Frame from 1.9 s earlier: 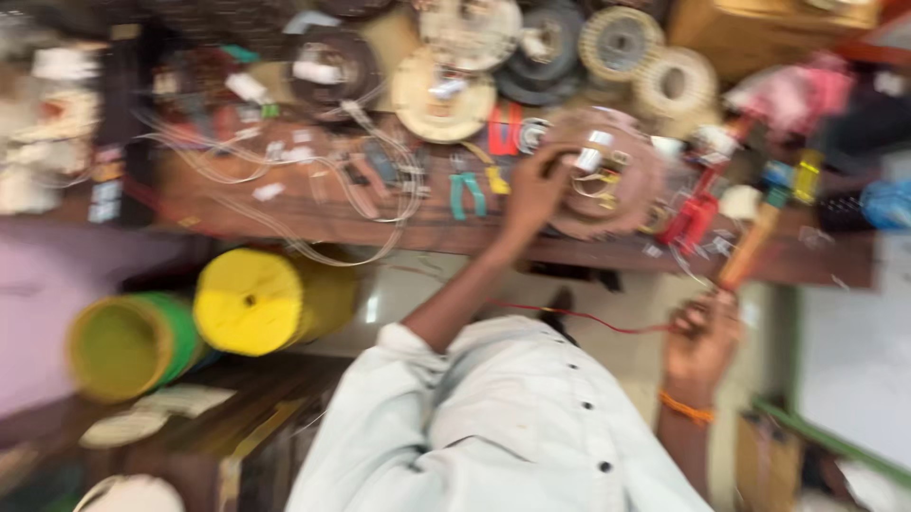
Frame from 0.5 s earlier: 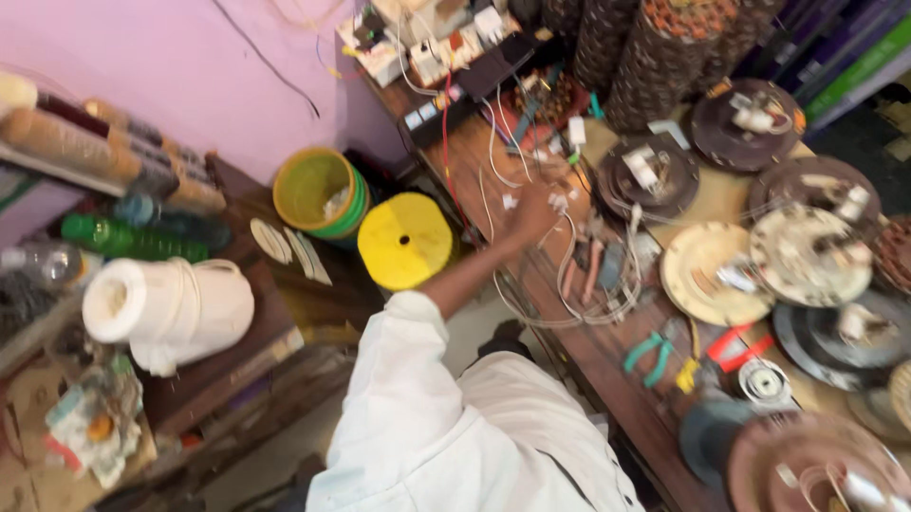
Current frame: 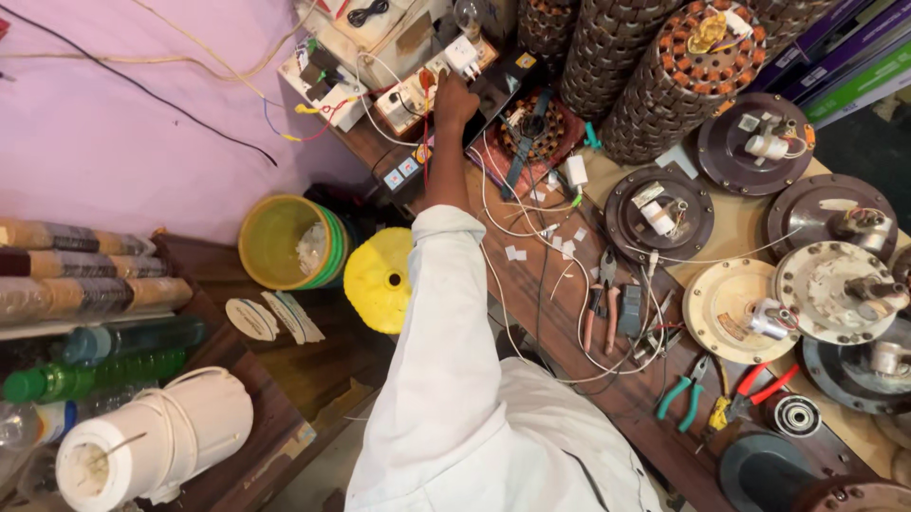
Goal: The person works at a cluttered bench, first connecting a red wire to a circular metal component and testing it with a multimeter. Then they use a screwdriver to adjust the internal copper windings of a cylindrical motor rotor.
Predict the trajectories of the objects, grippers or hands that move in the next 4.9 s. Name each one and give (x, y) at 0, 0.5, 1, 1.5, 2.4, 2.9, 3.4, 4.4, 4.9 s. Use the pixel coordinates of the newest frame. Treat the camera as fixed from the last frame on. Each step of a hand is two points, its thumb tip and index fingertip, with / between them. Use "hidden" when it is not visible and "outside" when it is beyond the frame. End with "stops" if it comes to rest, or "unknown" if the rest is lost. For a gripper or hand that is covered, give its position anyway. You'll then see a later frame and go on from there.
left hand: (486, 66)/(467, 44) (486, 90)/(479, 81) (725, 493)/(741, 472) outside outside outside outside outside outside

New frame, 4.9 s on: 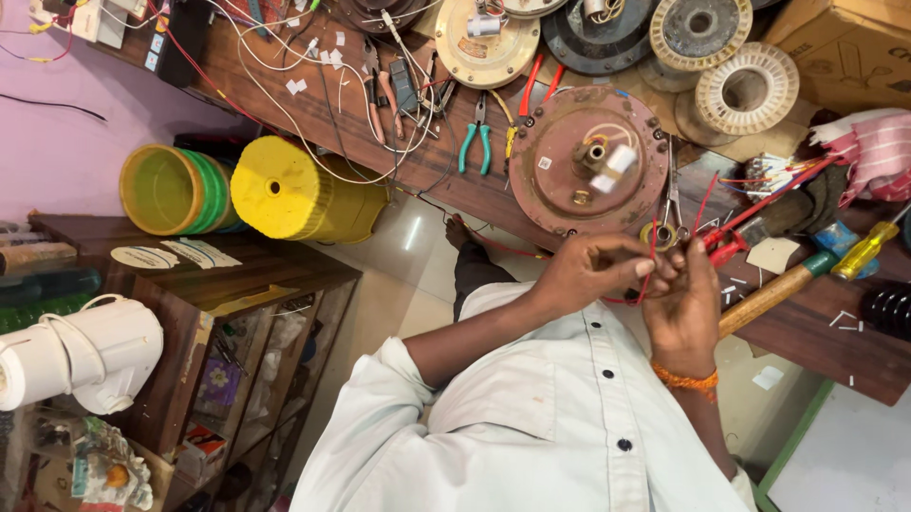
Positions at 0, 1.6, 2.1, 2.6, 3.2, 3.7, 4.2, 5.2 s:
red test lead wire: (638, 296) hidden hidden (622, 335) (644, 342) (663, 340) (655, 338) (585, 243)
reddish-brown round fan motor with capacitor: (588, 162) (588, 162) (588, 162) (588, 162) (588, 162) (592, 169) (590, 168) (572, 193)
pink-handled pliers: (380, 92) (380, 92) (385, 107) (331, 25) (496, 66) (567, 105) (571, 104) (538, 120)
left hand: (645, 266)/(657, 260) (367, 101)/(402, 70) (393, 96)/(412, 78) outside (435, 57)/(502, 42) (543, 137)/(543, 23) (579, 106)/outside (500, 140)/outside

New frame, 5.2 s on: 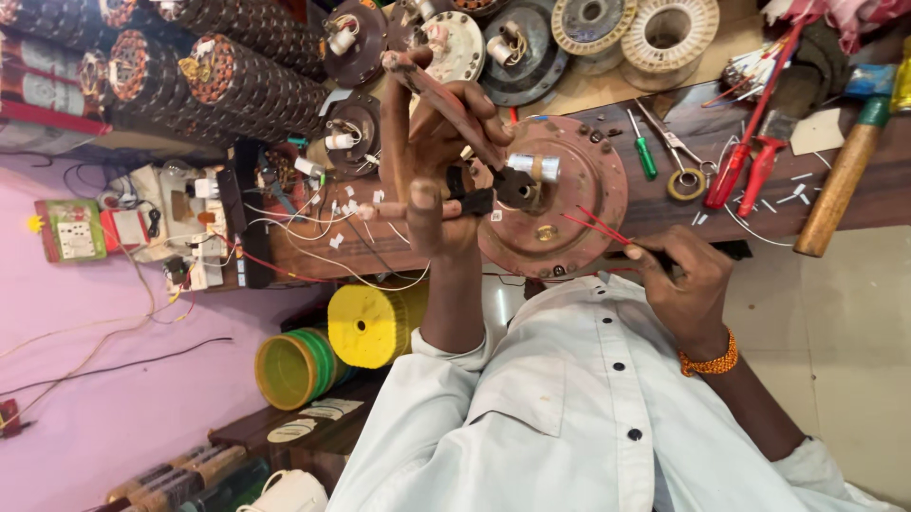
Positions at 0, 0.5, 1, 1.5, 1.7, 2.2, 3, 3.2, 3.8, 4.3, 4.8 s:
red test lead wire: (604, 229) (596, 239) (585, 247) (573, 245) (565, 227) (558, 222) (558, 220) (558, 219) (557, 221) (567, 217) (586, 202)
reddish-brown round fan motor with capacitor: (548, 196) (556, 211) (553, 211) (540, 211) (529, 208) (519, 208) (527, 206) (528, 206) (525, 208) (535, 203) (552, 194)
pink-handled pliers: (463, 164) (464, 186) (460, 190) (441, 194) (434, 198) (427, 196) (441, 187) (443, 185) (443, 185) (461, 174) (481, 139)
left hand: (424, 194)/(420, 63) (423, 211)/(421, 80) (428, 216)/(421, 86) (406, 223)/(386, 97) (406, 224)/(376, 104) (404, 219)/(370, 109) (419, 202)/(387, 96) (425, 199)/(391, 95) (416, 202)/(380, 103) (446, 178)/(402, 87) (481, 142)/(443, 60)
right hand: (634, 245)/(640, 243) (623, 253)/(630, 250) (609, 263)/(621, 262) (602, 264)/(613, 254) (602, 241)/(602, 224) (604, 232)/(587, 216) (606, 239)/(581, 215) (607, 239)/(583, 215) (606, 240)/(580, 220) (614, 235)/(588, 214) (628, 221)/(602, 198)

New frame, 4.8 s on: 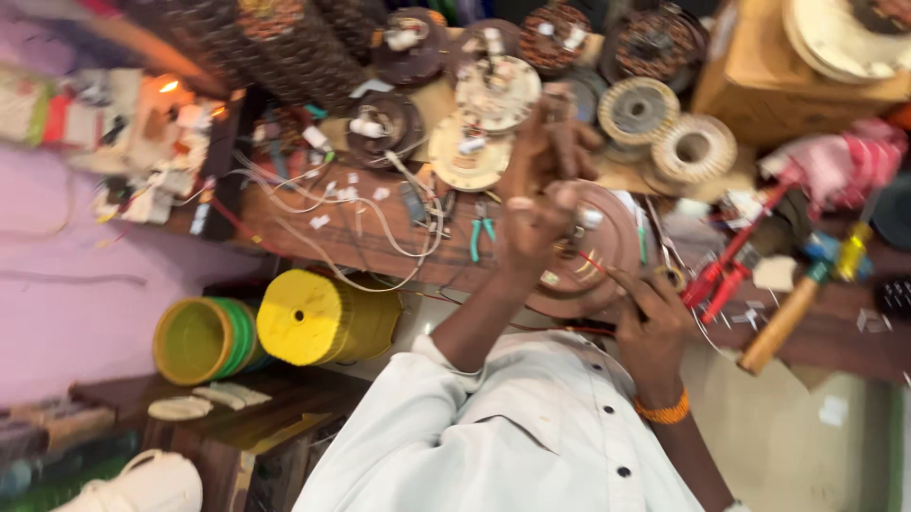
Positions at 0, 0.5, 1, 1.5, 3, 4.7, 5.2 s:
red test lead wire: (598, 266) (619, 263) (658, 360) (653, 357) hidden hidden hidden
reddish-brown round fan motor with capacitor: (574, 249) (575, 247) (586, 231) (593, 232) (584, 228) stops
pink-handled pliers: (558, 178) (554, 178) (567, 171) (573, 172) (349, 185) (362, 205) (362, 205)
left hand: (564, 180)/(544, 98) (564, 181)/(536, 99) (578, 185)/(551, 98) (581, 188)/(559, 108) (348, 169)/(300, 168) (159, 120)/(157, 115) (123, 125)/(119, 122)
right hand: (628, 295)/(615, 267) (648, 287)/(641, 271) (732, 318)/(731, 317) (737, 314)/(739, 313) unknown

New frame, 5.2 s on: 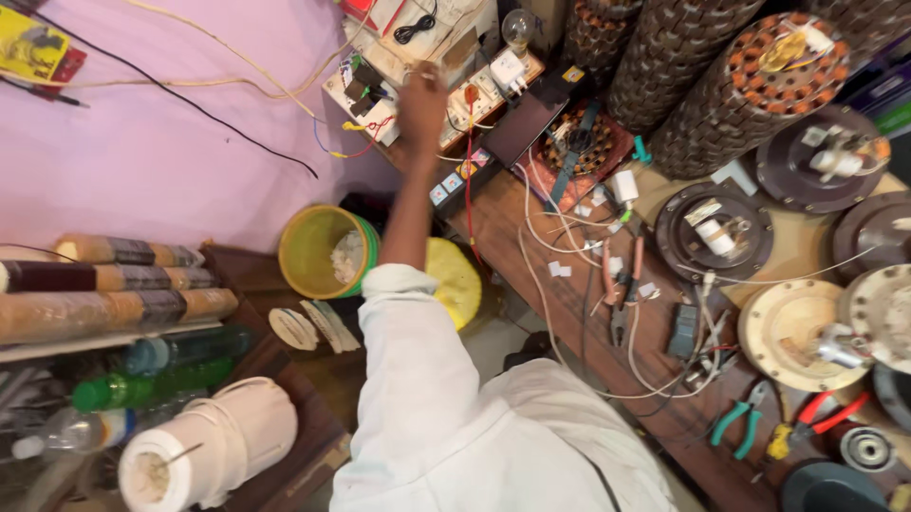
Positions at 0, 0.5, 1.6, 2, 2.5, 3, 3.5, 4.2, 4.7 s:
black permanent marker: hidden hidden hidden (688, 492) outside outside outside outside outside
blue marker cap: hidden hidden hidden (665, 432) outside outside outside outside outside
left hand: (459, 55)/(452, 44) (406, 71)/(397, 66) (525, 126)/(529, 106) (675, 465)/(686, 445) outside outside outside outside outside

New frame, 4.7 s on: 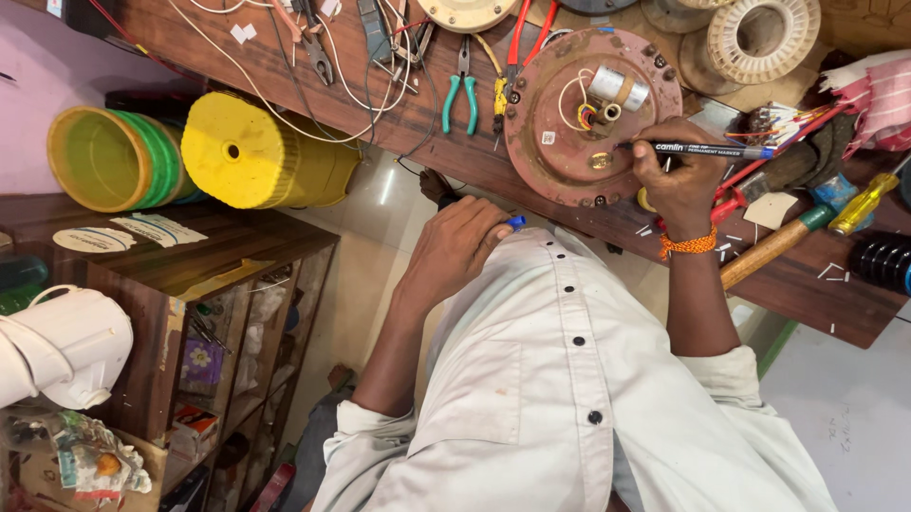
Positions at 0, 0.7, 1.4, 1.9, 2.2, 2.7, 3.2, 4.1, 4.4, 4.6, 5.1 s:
black permanent marker: (700, 149) (702, 146) (703, 137) (714, 131) (705, 129) (708, 131) (706, 124) (682, 282) (658, 281) (646, 283) (639, 274)
blue marker cap: (514, 222) (514, 220) (518, 225) (518, 229) (518, 229) (521, 229) (527, 229) (547, 252) (549, 257) (557, 268) (573, 271)
left hand: (511, 228)/(501, 222) (512, 226)/(502, 220) (514, 233)/(504, 224) (515, 239)/(504, 229) (514, 238)/(502, 229) (516, 237)/(505, 228) (522, 238)/(514, 226) (549, 266)/(544, 241) (546, 269)/(549, 243) (549, 278)/(549, 252) (572, 281)/(581, 256)
right hand: (633, 141)/(643, 141) (637, 135)/(647, 136) (641, 135)/(647, 134) (646, 125)/(653, 126) (646, 123)/(657, 126) (646, 123)/(653, 123) (645, 118)/(651, 118) (639, 275)/(633, 243) (606, 274)/(609, 256) (594, 284)/(606, 265) (582, 266)/(592, 256)

